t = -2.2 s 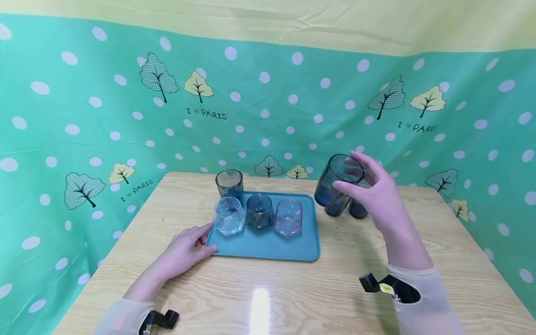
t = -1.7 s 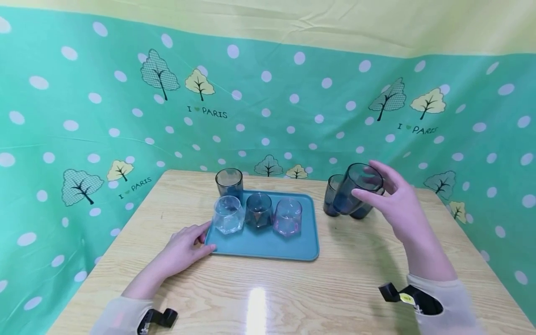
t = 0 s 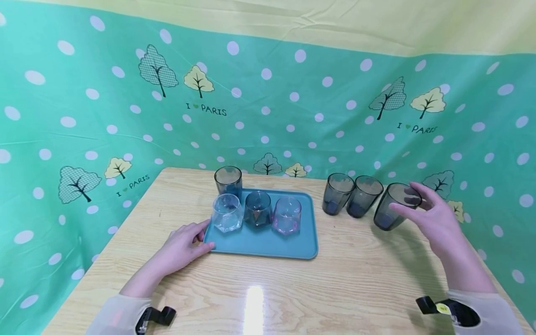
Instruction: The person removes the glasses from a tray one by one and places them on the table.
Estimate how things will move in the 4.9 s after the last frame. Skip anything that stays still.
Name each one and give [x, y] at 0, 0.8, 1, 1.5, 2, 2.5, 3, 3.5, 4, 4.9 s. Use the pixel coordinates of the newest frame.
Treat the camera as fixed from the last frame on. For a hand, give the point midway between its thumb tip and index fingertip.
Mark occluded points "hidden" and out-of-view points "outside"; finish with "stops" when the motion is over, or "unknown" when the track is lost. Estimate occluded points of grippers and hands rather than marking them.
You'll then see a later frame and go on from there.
right hand: [402, 191] [405, 189] [404, 189] [401, 188] [400, 188] [400, 188] [400, 187] [402, 174] [387, 161] [306, 155]

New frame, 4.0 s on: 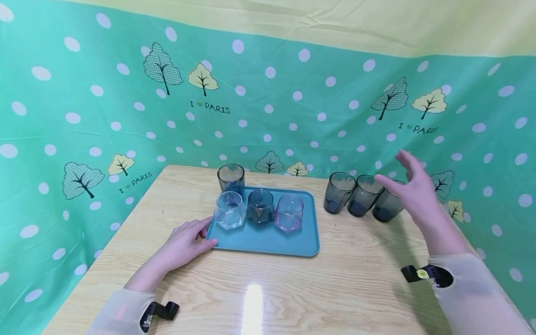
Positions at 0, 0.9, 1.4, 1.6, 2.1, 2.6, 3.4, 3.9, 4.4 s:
right hand: [389, 160] [309, 154] [273, 157] [262, 157] [243, 162] [233, 166] [227, 171] stops

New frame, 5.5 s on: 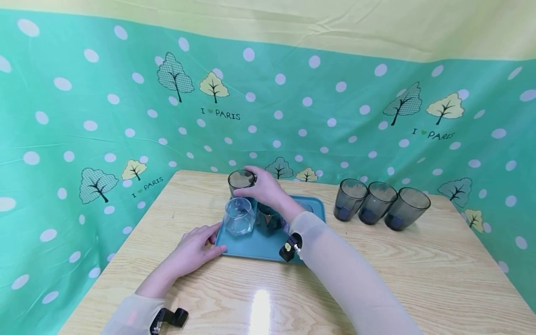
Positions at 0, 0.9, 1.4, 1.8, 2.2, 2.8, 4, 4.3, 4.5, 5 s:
tall dark smoky glass: [242, 186] [248, 180] [258, 170] [266, 167] [278, 171] [304, 181] [363, 192] [380, 198] [387, 201] [405, 209]
right hand: [235, 179] [241, 168] [253, 156] [261, 151] [275, 154] [304, 165] [370, 176] [384, 182] [392, 186] [411, 192]

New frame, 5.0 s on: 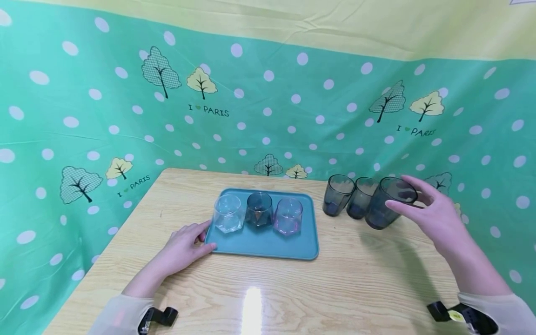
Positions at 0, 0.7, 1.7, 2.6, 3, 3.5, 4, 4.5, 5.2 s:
tall dark smoky glass: [389, 203] [412, 210] [426, 212] [421, 208] stops
right hand: [395, 187] [420, 195] [437, 198] [432, 194] [431, 195] [431, 195] [441, 184] [419, 175] [367, 171]

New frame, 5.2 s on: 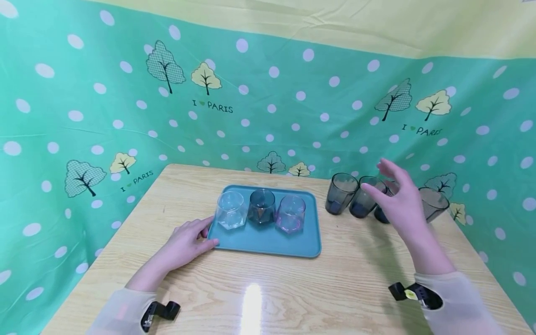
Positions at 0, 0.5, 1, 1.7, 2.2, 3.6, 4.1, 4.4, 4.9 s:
right hand: [372, 170] [342, 172] [313, 175] [290, 193] [289, 198] [288, 206] stops

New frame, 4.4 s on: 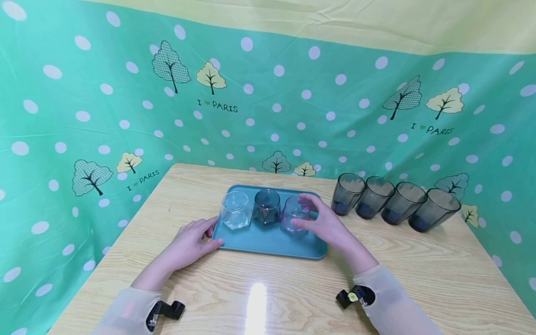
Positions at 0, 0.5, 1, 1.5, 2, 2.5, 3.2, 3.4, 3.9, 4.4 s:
short pink faceted glass: [296, 214] [296, 214] [296, 214] [301, 212] [312, 213] [321, 213] [332, 214] [334, 215] [339, 218] [343, 220]
right hand: [292, 208] [293, 208] [293, 208] [300, 204] [312, 204] [322, 205] [332, 207] [335, 207] [340, 209] [345, 211]

